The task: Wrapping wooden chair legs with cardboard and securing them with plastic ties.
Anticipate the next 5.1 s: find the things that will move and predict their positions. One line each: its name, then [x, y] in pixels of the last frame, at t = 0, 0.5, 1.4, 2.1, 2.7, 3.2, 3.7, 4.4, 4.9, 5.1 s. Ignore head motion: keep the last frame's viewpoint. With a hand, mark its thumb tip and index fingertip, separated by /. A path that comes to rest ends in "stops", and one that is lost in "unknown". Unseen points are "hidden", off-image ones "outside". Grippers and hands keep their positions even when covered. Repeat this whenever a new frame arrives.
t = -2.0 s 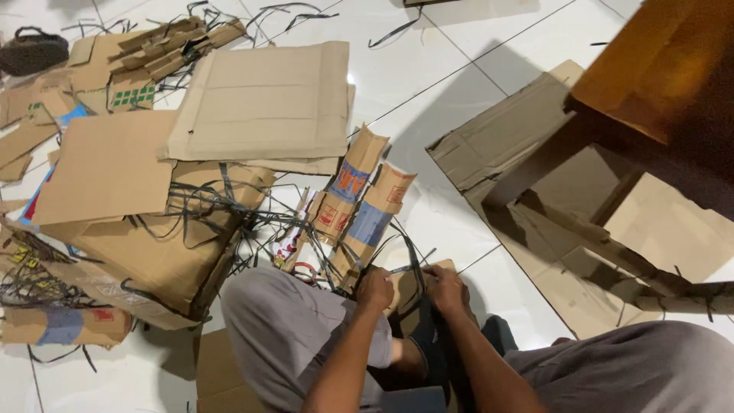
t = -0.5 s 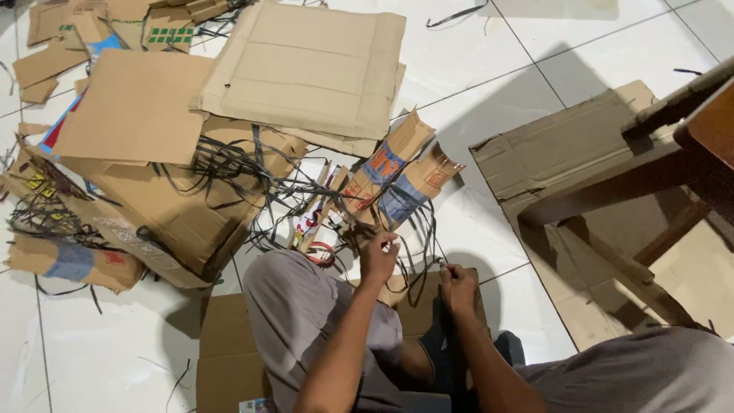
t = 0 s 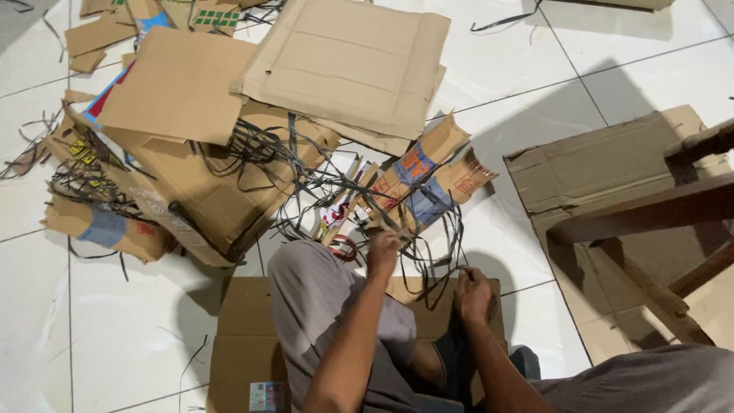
tangle of black plastic ties: [356, 195] [344, 196] [334, 192] [330, 193] [338, 191] [340, 188] [348, 190] [343, 187] [343, 190] [339, 193]
left hand: [397, 243]/[392, 235] [346, 228]/[337, 222] [345, 245]/[323, 228] [417, 281]/[419, 263] [384, 249]/[387, 248] [353, 219]/[352, 215] [428, 253]/[432, 251] [407, 245]/[407, 245] [405, 252]/[405, 253] [396, 258]/[396, 259]
right hand: [463, 274]/[461, 273] [424, 269]/[426, 262] [416, 277]/[417, 268] [442, 237]/[410, 243] [563, 228]/[549, 237] [549, 268]/[552, 263] [486, 258]/[483, 261] [521, 251]/[520, 249] [415, 259]/[409, 252] [430, 243]/[434, 261]

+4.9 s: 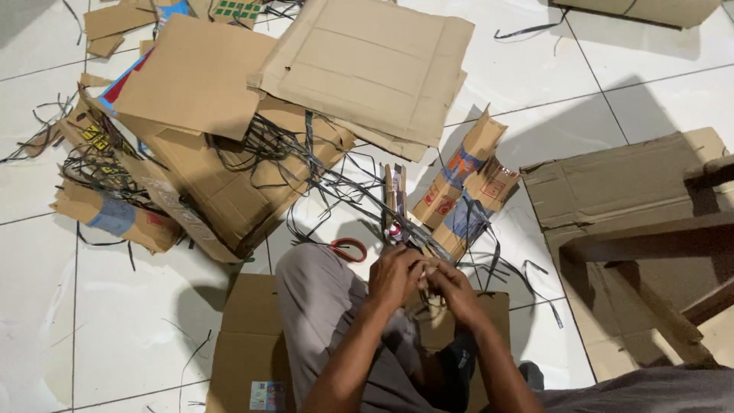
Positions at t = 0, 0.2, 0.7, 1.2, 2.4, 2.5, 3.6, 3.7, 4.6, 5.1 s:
short black plastic tie: hidden hidden hidden hidden [445, 264] [448, 266] [608, 339] [625, 352] [638, 372] [662, 347]
left hand: [422, 261]/[421, 262] [413, 266]/[412, 267] [410, 261]/[409, 261] [353, 219]/[351, 222] [436, 273]/[440, 266] [438, 273]/[446, 269] [552, 304]/[555, 299] [576, 319]/[576, 316] [679, 323]/[698, 310] [671, 299]/[672, 292]
right hand: [431, 268]/[424, 261] [448, 253]/[449, 272] [461, 262]/[471, 230] [492, 253]/[484, 250] [463, 258]/[479, 246] [457, 249]/[454, 244] [602, 336]/[600, 338] [612, 353]/[609, 356] [633, 378]/[629, 373] [665, 348]/[658, 344]

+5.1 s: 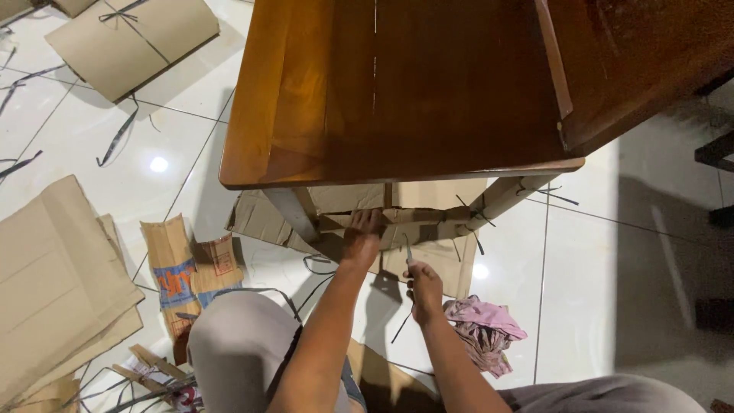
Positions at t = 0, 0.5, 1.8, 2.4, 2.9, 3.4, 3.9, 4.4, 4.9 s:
short black plastic tie: [409, 264] [402, 235] [399, 221] [399, 223] [398, 228] [399, 227] [403, 211] stops
left hand: [384, 226]/[380, 221] [387, 223]/[384, 211] [406, 227]/[401, 204] [399, 216]/[400, 204] [402, 217]/[404, 215] [403, 218]/[404, 215] [404, 218]/[402, 215] [402, 211]/[401, 209] [399, 220]/[400, 209]
right hand: [410, 264]/[408, 263] [406, 230]/[404, 228] [401, 202]/[394, 211] [403, 229]/[398, 236] [404, 232]/[394, 232] [400, 235]/[398, 234] [407, 225]/[416, 237] [403, 223]/[408, 231] [411, 215]/[408, 217]

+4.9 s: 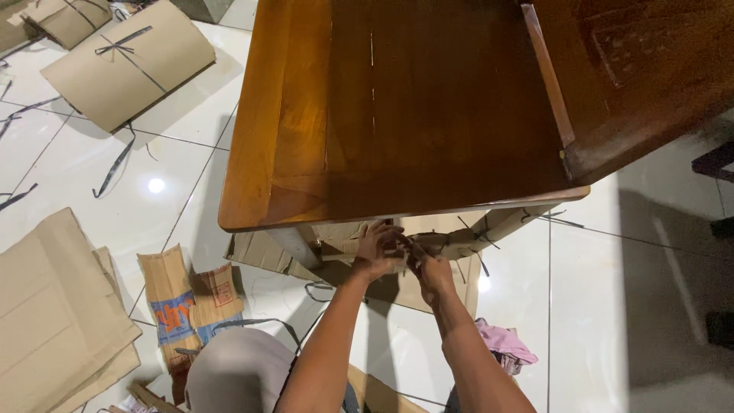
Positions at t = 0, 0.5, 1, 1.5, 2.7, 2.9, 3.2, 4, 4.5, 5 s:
left hand: [404, 255]/[405, 244] [406, 239]/[405, 238] [402, 232]/[402, 229] [408, 231]/[404, 231] [408, 242]/[403, 226] [410, 241]/[403, 226] [410, 243]/[407, 224] [410, 246]/[401, 241] stops
right hand: [416, 249]/[413, 250] [411, 260]/[410, 260] [411, 269]/[410, 273] [416, 274]/[415, 267] [411, 265]/[418, 260] [412, 259]/[415, 259] [412, 257]/[418, 266] [417, 256]/[420, 262] [423, 260]/[423, 264] [416, 257]/[418, 259]

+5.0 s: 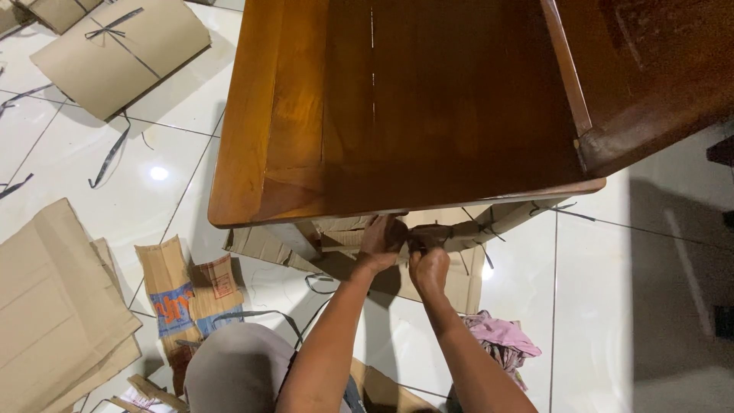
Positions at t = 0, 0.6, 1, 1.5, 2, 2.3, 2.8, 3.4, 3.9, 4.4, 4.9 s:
short black plastic tie: [408, 235] [410, 239] [410, 243] [408, 239] [412, 257] stops
left hand: [406, 242]/[404, 231] [412, 243]/[409, 239] [408, 240]/[406, 238] [407, 229]/[406, 229] [398, 238]/[400, 227] [378, 267]/[375, 268] [335, 333]/[335, 329] [322, 345]/[322, 343] [305, 383]/[311, 378] outside/[285, 412] outside
right hand: [417, 250]/[418, 252] [414, 241]/[409, 249] [412, 250]/[414, 254] [410, 252]/[409, 261] [384, 330]/[387, 330] [385, 356]/[386, 353] [376, 383]/[382, 378] [377, 369]/[376, 370] [356, 372]/[359, 368] [309, 388]/[312, 379] outside/[250, 412]

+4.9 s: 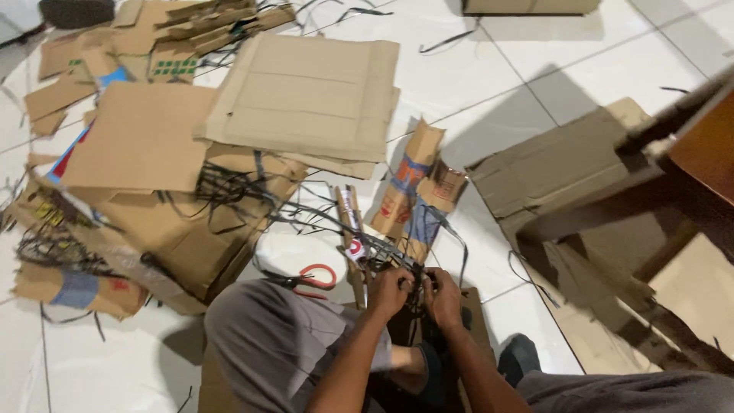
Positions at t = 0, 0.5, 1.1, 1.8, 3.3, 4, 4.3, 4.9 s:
tangle of black plastic ties: [338, 227] [311, 222] [312, 219] [314, 209] stops
short black plastic tie: hidden [377, 283] [390, 283] [394, 265] [549, 314] [585, 259] [586, 251] [593, 248]
left hand: [407, 282]/[411, 280] [315, 269]/[312, 256] [325, 266]/[317, 252] [385, 257]/[393, 252] [548, 258]/[562, 251] [572, 247]/[584, 232] [603, 244]/[602, 228] [606, 228]/[613, 209]
right hand: [429, 276]/[427, 271] [376, 291]/[377, 284] [391, 289]/[393, 283] [399, 273]/[397, 276] [561, 311]/[548, 304] [593, 257]/[587, 253] [602, 240]/[600, 242] [603, 237]/[601, 242]

